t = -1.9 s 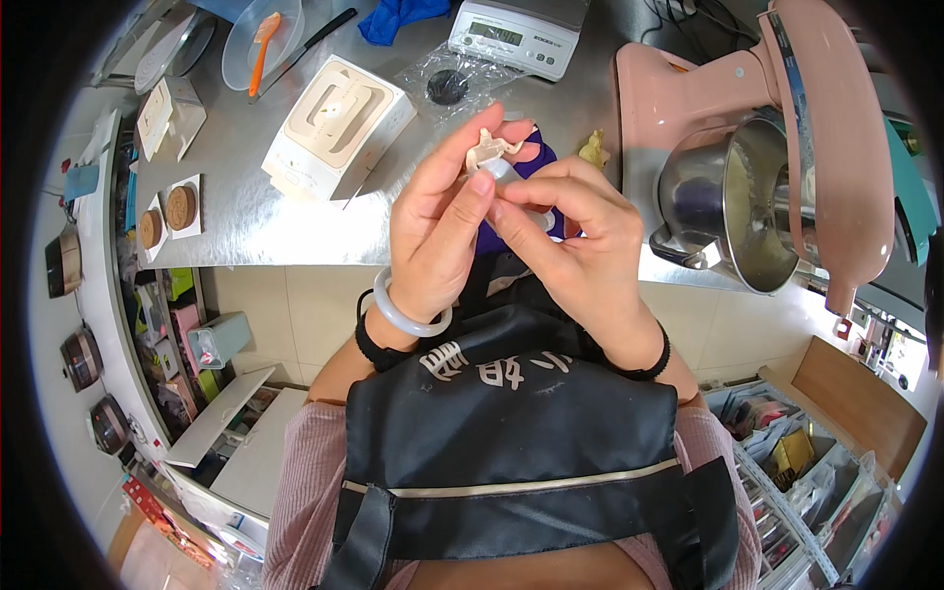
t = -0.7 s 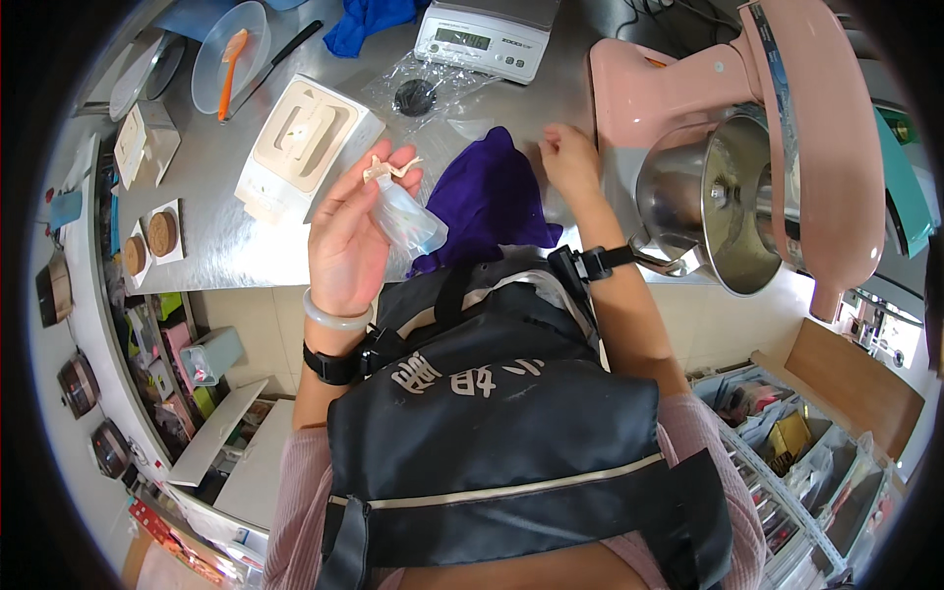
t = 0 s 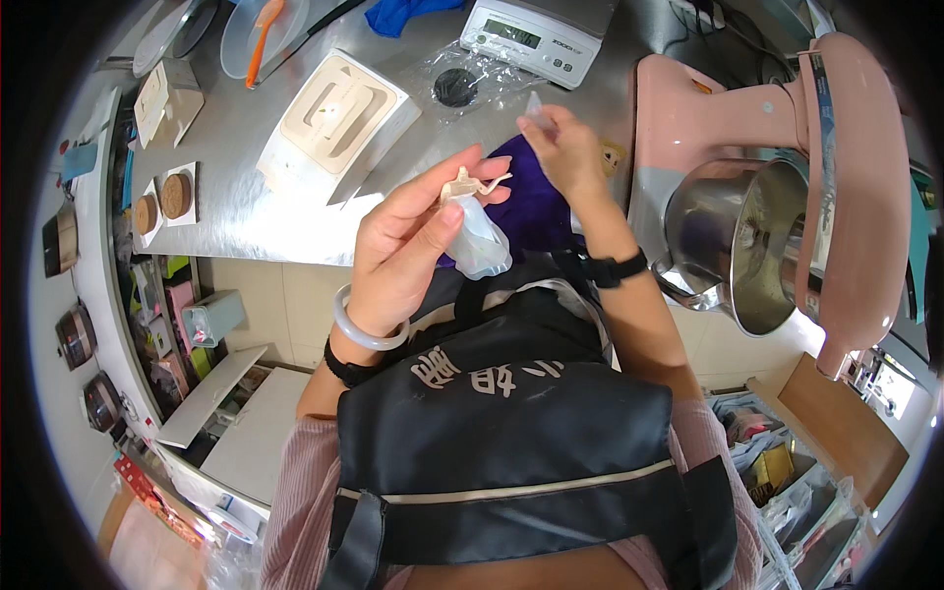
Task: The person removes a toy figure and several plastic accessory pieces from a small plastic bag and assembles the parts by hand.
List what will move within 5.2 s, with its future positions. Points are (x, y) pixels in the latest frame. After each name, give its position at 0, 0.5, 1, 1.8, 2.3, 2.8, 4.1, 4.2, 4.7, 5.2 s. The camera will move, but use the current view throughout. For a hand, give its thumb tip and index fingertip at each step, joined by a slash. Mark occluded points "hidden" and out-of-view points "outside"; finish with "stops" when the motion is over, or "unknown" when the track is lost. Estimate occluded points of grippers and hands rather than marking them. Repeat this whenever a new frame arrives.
headless doll body in pale blue dress: (474, 224) (483, 240) (500, 217) (510, 226) (508, 253) (510, 250) (504, 230) (503, 247) (536, 289) (554, 277)
translucent plastic cape piece: (479, 243) (492, 263) (501, 278) (509, 286) (508, 299) (510, 294) (515, 293) (526, 290) (579, 304) hidden
translucent plastic cape piece: (537, 114) (561, 231) (544, 245) (553, 255) (552, 259) (552, 252) (539, 237) (538, 237) (578, 288) (569, 296)
left hand: (458, 207)/(477, 151) (469, 223)/(489, 159) (503, 229)/(511, 164) (509, 248)/(528, 172) (500, 257)/(530, 180) (505, 257)/(532, 180) (490, 222)/(516, 175) (498, 217)/(521, 180) (523, 247)/(547, 239) (535, 252)/(555, 233)
right hand: (524, 131)/(535, 118) (522, 239)/(536, 223) (501, 254)/(513, 229) (510, 265)/(513, 237) (510, 275)/(509, 258) (510, 266)/(510, 253) (503, 256)/(522, 260) (505, 254)/(526, 259) (576, 270)/(562, 253) (566, 273)/(570, 253)

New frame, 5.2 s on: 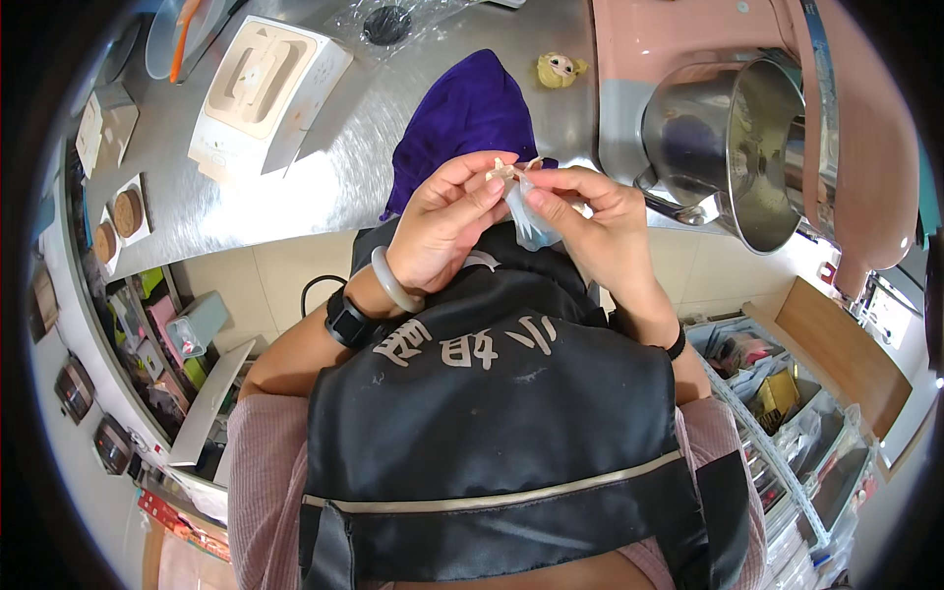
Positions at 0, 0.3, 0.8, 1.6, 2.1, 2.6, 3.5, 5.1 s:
headless doll body in pale blue dress: (519, 204) (521, 210) (520, 218) (519, 224) (514, 222) (515, 216) (514, 219) (436, 241)
translucent plastic cape piece: (540, 224) (541, 230) (536, 237) (536, 240) (531, 237) (525, 237) (521, 239) (560, 185)
left hand: (491, 178)/(512, 153) (495, 182)/(520, 158) (496, 184)/(521, 162) (492, 184)/(520, 165) (491, 181)/(521, 161) (491, 182)/(519, 158) (497, 189)/(524, 163) (523, 175)/(512, 199)
right hand: (532, 197)/(534, 175) (536, 199)/(539, 188) (538, 203)/(541, 190) (538, 201)/(539, 190) (519, 204)/(515, 187) (510, 206)/(513, 199) (512, 200)/(511, 200) (569, 183)/(559, 161)

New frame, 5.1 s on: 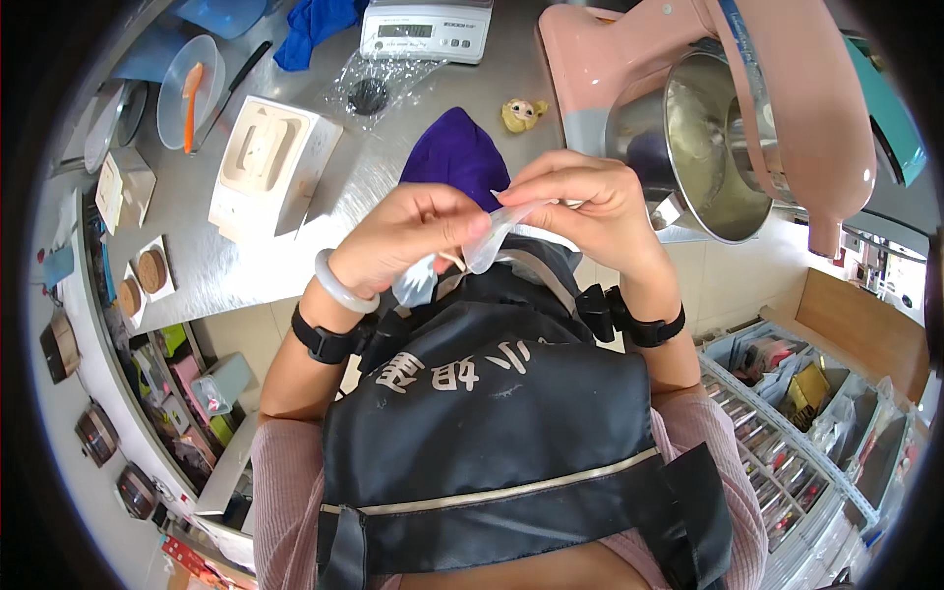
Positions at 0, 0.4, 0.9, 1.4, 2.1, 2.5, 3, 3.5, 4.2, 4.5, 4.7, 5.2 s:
headless doll body in pale blue dress: (419, 277) (443, 263) (462, 262) (466, 268) (463, 268) (457, 264) (457, 267) (452, 264) (492, 271) (545, 264) (567, 274) (513, 290)
translucent plastic cape piece: (484, 248) (484, 178) (490, 177) (495, 193) (484, 190) (470, 176) (472, 179) (460, 176) (522, 190) (573, 182) (590, 195) (556, 229)
translucent plastic cape piece: (513, 215) (559, 186) (527, 187) (525, 194) (516, 196) (510, 186) (504, 191) (485, 189) (537, 215) (580, 216) (598, 217) (569, 213)
left hand: (482, 213)/(480, 235) (473, 202)/(468, 200) (500, 217)/(493, 211) (506, 222)/(506, 203) (497, 227)/(491, 209) (474, 213)/(474, 206) (463, 206)/(473, 206) (467, 209)/(462, 204) (515, 218)/(508, 218) (567, 216)/(562, 213) (586, 227)/(580, 219) (526, 236)/(518, 220)
right hand: (521, 212)/(507, 195) (552, 164)/(544, 129) (537, 160)/(513, 124) (537, 174)/(507, 149) (527, 181)/(503, 158) (525, 191)/(507, 161) (520, 197)/(507, 166) (504, 198)/(494, 162) (764, 568)/(788, 569) (815, 500)/(833, 510) (810, 394)/(831, 381) (574, 222)/(567, 221)

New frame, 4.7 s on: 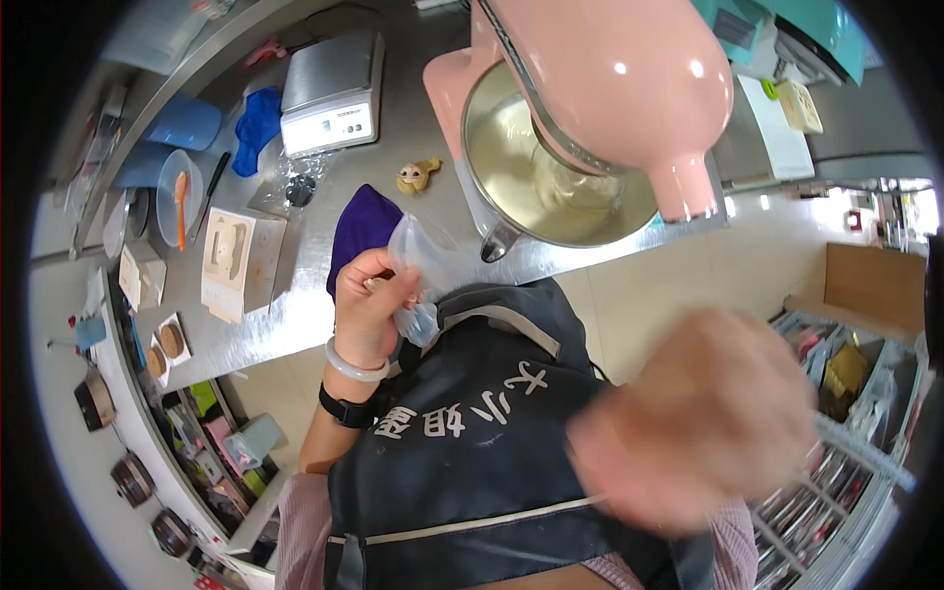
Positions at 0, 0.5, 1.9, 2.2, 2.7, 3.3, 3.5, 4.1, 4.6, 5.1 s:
headless doll body in pale blue dress: (416, 320) (396, 339) (292, 272) (315, 251) (303, 269) (279, 316) (273, 314) (267, 310) (264, 304) (269, 315)
translucent plastic cape piece: (409, 248) (410, 282) hidden (358, 236) (316, 283) (290, 331) stops
translucent plastic cape piece: (440, 263) (393, 268) (338, 254) (324, 262) stops
left hand: (409, 277)/(405, 272) (390, 293)/(387, 279) (311, 323)/(310, 318) (316, 263)/(305, 252) (312, 291)/(302, 247) (261, 312)/(264, 270) (256, 316)/(255, 273) (257, 321)/(250, 277) stops
right hand: (561, 447)/(562, 433) (411, 274)/(414, 273) (364, 243)/(367, 234) (367, 238)/(365, 232) (309, 271)/(305, 264) (283, 312)/(282, 301) (282, 316)/(283, 304) (277, 322)/(277, 307) (275, 319)/(278, 312) (283, 328)/(283, 316)

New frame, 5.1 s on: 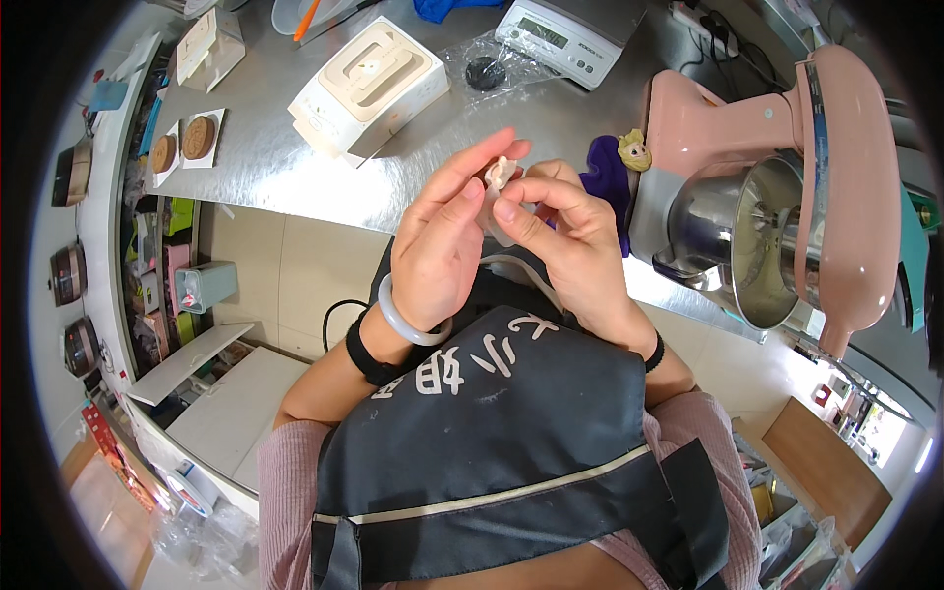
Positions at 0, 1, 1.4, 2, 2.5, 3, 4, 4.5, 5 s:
headless doll body in pale blue dress: (496, 189) (487, 200) (487, 200) (492, 195) (514, 214) (502, 236) (501, 234) (499, 236) (506, 232)
translucent plastic cape piece: (496, 221) (505, 232) (504, 226) (502, 218) (542, 232) (596, 222) (567, 227) (597, 213) (606, 201)
left hand: (480, 184)/(508, 135) (450, 188)/(506, 152) (460, 210)/(507, 155) (493, 226)/(505, 142) (512, 226)/(522, 151) (516, 239)/(530, 204) (517, 232)/(522, 201) (527, 233)/(529, 206) (525, 230)/(533, 201)
right hand: (498, 215)/(498, 201) (489, 228)/(496, 212) (494, 228)/(498, 209) (497, 222)/(506, 210) (534, 205)/(528, 205) (565, 239)/(579, 228) (564, 235)/(580, 219) (566, 232)/(585, 204) (570, 221)/(582, 206)

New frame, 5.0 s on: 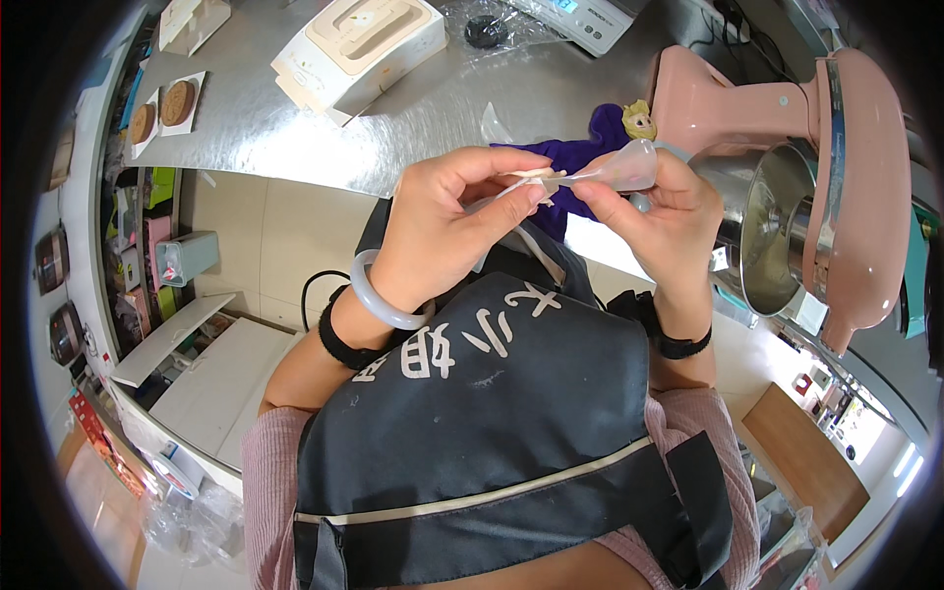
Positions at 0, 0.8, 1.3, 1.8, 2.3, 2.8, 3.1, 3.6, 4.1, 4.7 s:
headless doll body in pale blue dress: (509, 195) (483, 209) (496, 212) (490, 199) (504, 158) (487, 130) (488, 133) (539, 113) (552, 114) (552, 121)
translucent plastic cape piece: (622, 168) (566, 114) (559, 107) (531, 112) (531, 196) (513, 179) (527, 169) (512, 157) hidden hidden
left hand: (531, 194)/(540, 162) (504, 162)/(513, 149) (509, 179)/(525, 154) (491, 165)/(517, 143) (493, 151)/(516, 103) (490, 143)/(502, 99) (491, 152)/(504, 103) (460, 122)/(501, 87) (471, 141)/(508, 85) (472, 152)/(509, 99)
right hand: (581, 187)/(595, 171) (534, 152)/(546, 147) (550, 146)/(550, 144) (564, 148)/(553, 133) (552, 185)/(557, 166) (518, 173)/(505, 147) (524, 178)/(518, 149) (524, 168)/(524, 150) (525, 178)/(525, 161) (536, 189)/(522, 168)

